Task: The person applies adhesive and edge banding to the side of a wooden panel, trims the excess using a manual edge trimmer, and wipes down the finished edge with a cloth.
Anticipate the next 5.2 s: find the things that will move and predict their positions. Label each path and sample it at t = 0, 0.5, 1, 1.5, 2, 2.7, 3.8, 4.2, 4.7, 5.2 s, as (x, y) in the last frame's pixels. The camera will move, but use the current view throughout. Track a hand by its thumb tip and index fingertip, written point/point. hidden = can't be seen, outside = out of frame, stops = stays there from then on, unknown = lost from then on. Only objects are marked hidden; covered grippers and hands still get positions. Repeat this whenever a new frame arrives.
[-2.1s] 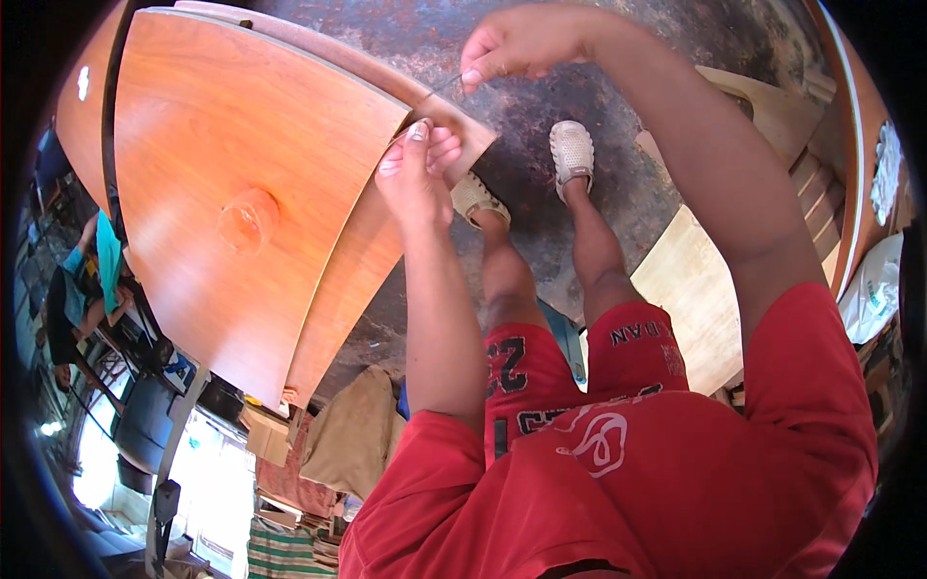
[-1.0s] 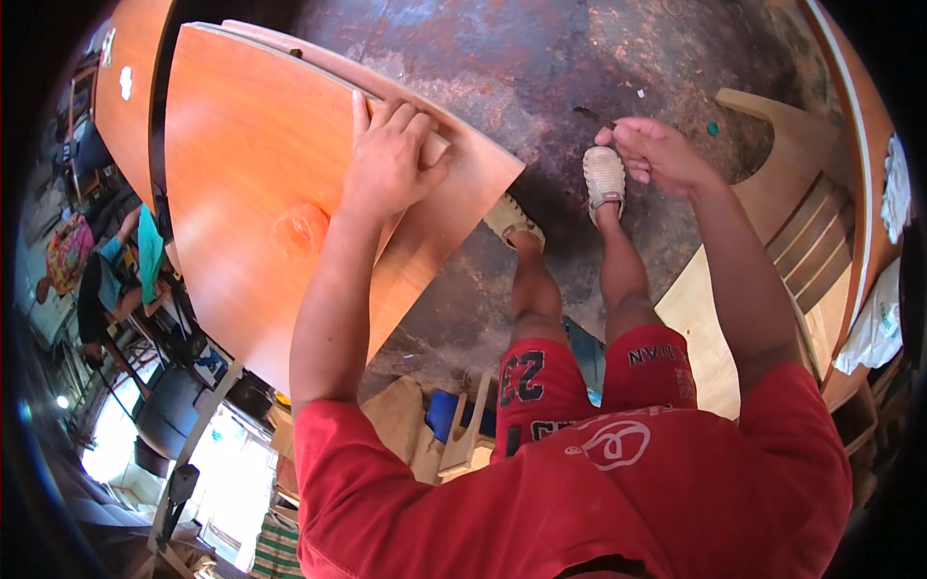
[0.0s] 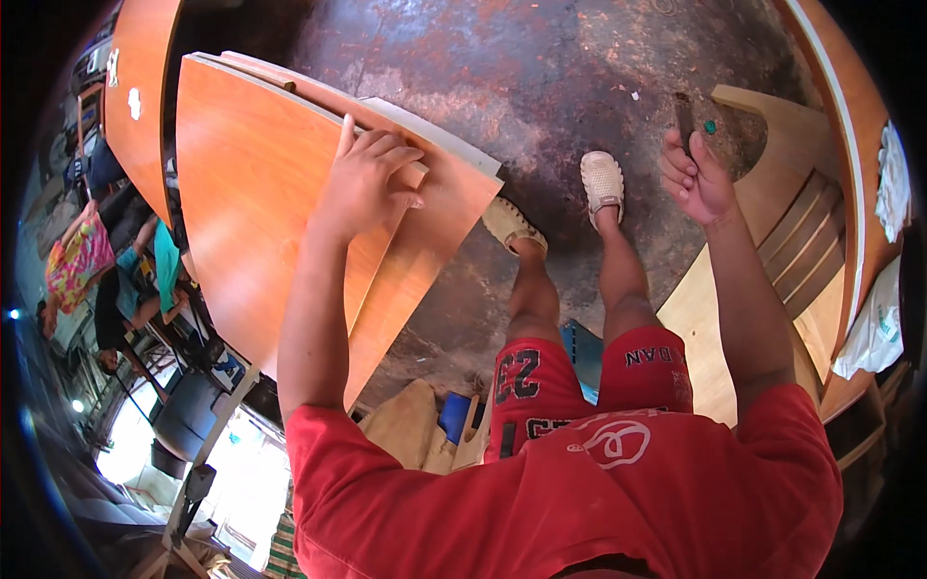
orange translucent plastic cup: (295, 249) (295, 249) (295, 249) (295, 249) (295, 249) (295, 249) (332, 195) (308, 433) (345, 481) (341, 499)
thin dark metal blade: (684, 120) (670, 138) (627, 132) (354, 342) (278, 574) hidden hidden hidden hidden hidden
left hand: (414, 182)/(418, 141) (429, 144)/(415, 146) (490, 263)/(498, 251) (463, 304)/(528, 268) (500, 357)/(475, 308) (468, 413)/(475, 407) (377, 449)/(376, 443) (411, 430)/(415, 427) (431, 452)/(435, 453) (360, 478)/(349, 466)
right hand: (702, 131)/(669, 133) (686, 146)/(653, 150) (644, 146)/(613, 159) (365, 369)/(341, 337) outside/(285, 545) (329, 365)/(347, 339) (334, 185)/(327, 167) (315, 425)/(297, 425) (349, 474)/(344, 473) (370, 507)/(361, 502)

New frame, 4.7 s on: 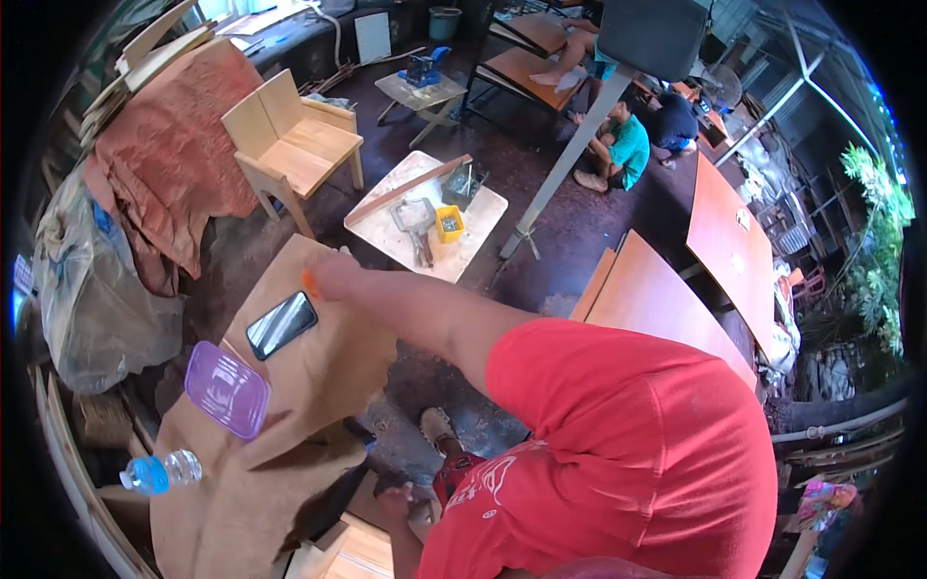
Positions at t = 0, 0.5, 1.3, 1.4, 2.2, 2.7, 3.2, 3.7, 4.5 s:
large orange wood-grain panel: (659, 301) (659, 301) (659, 301) (659, 301) (659, 301) (679, 381) (679, 382) (662, 385) (658, 393)
left hand: (404, 485)/(407, 492) (392, 375)/(422, 352) (644, 444)/(633, 437) (643, 456)/(633, 449) (714, 480)/(723, 473) (714, 479)/(716, 474) (716, 478)/(716, 475) (720, 438)/(728, 428) (721, 440)/(728, 430)
right hand: (319, 293)/(315, 271) (359, 431)/(329, 378) (636, 506)/(632, 509) (643, 514)/(639, 518) (672, 535)/(669, 533) (704, 506)/(700, 499) (714, 492)/(711, 485) (711, 479)/(708, 476) (710, 481)/(706, 479)

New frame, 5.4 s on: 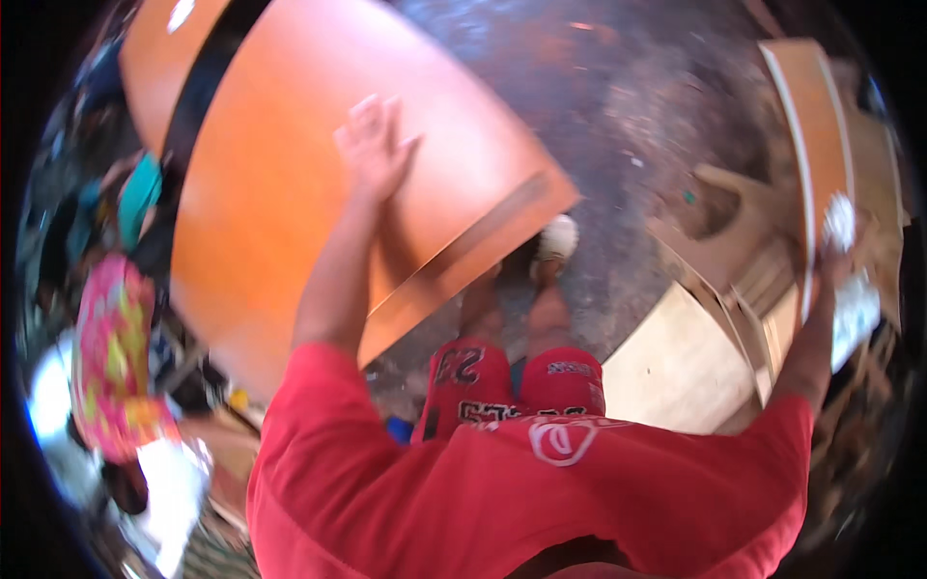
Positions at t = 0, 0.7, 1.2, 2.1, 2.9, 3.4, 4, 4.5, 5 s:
white wiping cloth: (839, 223) (517, 221) (494, 196) (499, 197) (559, 231) (808, 216) (786, 210) stops
left hand: (415, 132)/(395, 97) (350, 155)/(320, 123) (337, 153)/(291, 129) unknown
right hand: (831, 239)/(836, 227) (530, 219)/(533, 204) (504, 186)/(506, 175) (511, 186)/(506, 179) (565, 222)/(568, 215) (802, 219)/(811, 208) (516, 285)/(512, 277) (634, 241)/(629, 248) (389, 347)/(374, 325)

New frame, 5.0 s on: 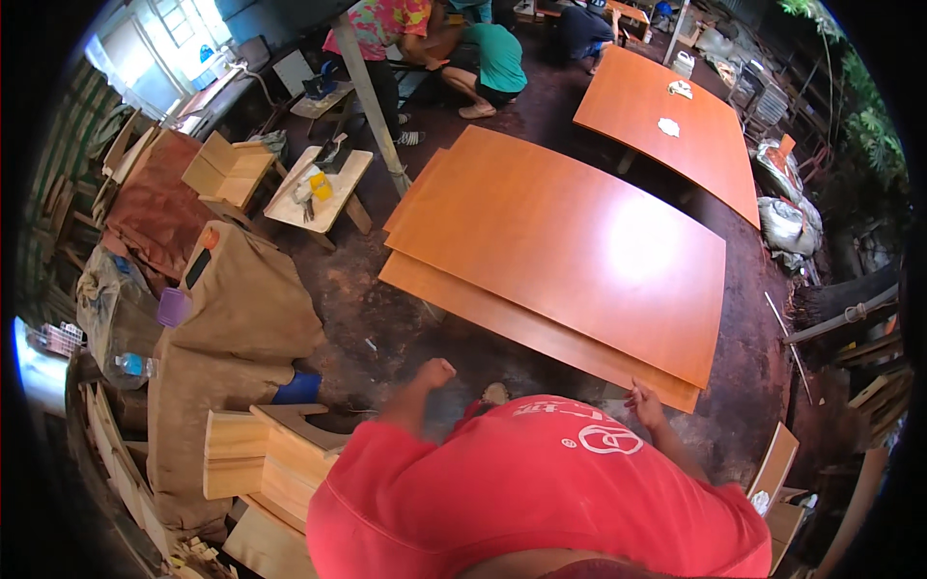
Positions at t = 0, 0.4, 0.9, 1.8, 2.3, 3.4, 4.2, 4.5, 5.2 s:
left hand: (453, 369)/(451, 370) (461, 386)/(459, 388) (517, 342)/(510, 340) (471, 305)/(474, 308) (445, 282)/(447, 287) (419, 267)/(423, 270) (393, 252)/(389, 251) (391, 255)/(387, 255) (385, 250)/(384, 251)
right hand: (634, 386)/(632, 374) (635, 381)/(627, 385) (655, 377)/(649, 384) (641, 370)/(637, 371) (636, 419)/(634, 416) (633, 414)/(632, 414) (648, 394)/(648, 397) (644, 394)/(644, 392) (643, 389)/(645, 389)

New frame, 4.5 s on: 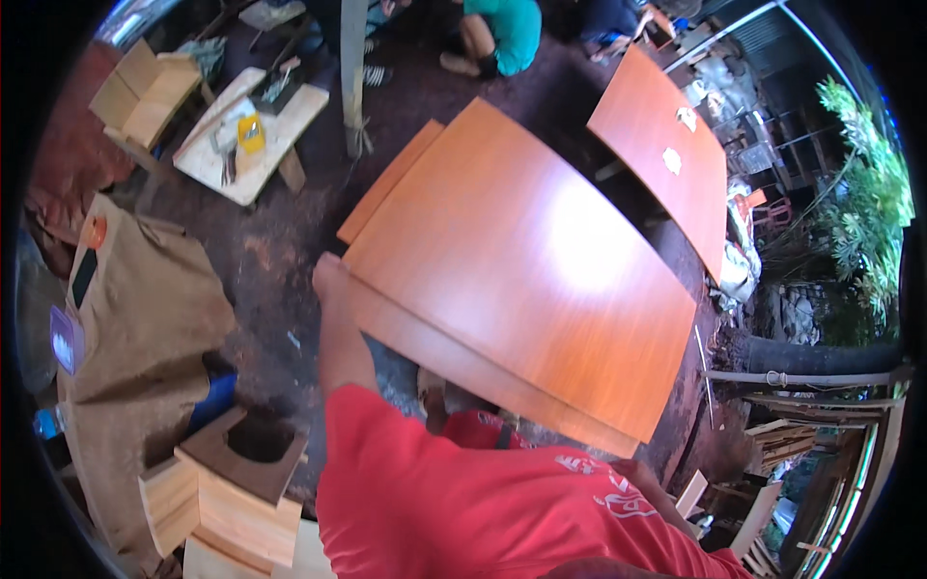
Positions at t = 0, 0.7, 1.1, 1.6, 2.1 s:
left hand: (342, 259)/(335, 257) (334, 252)/(331, 253) (331, 255)/(330, 262) (420, 392)/(418, 389) (376, 346)/(375, 350)
right hand: (612, 468)/(609, 462) (610, 460)/(609, 456) (605, 449)/(602, 446) (581, 432)/(581, 421) (580, 395)/(578, 395)

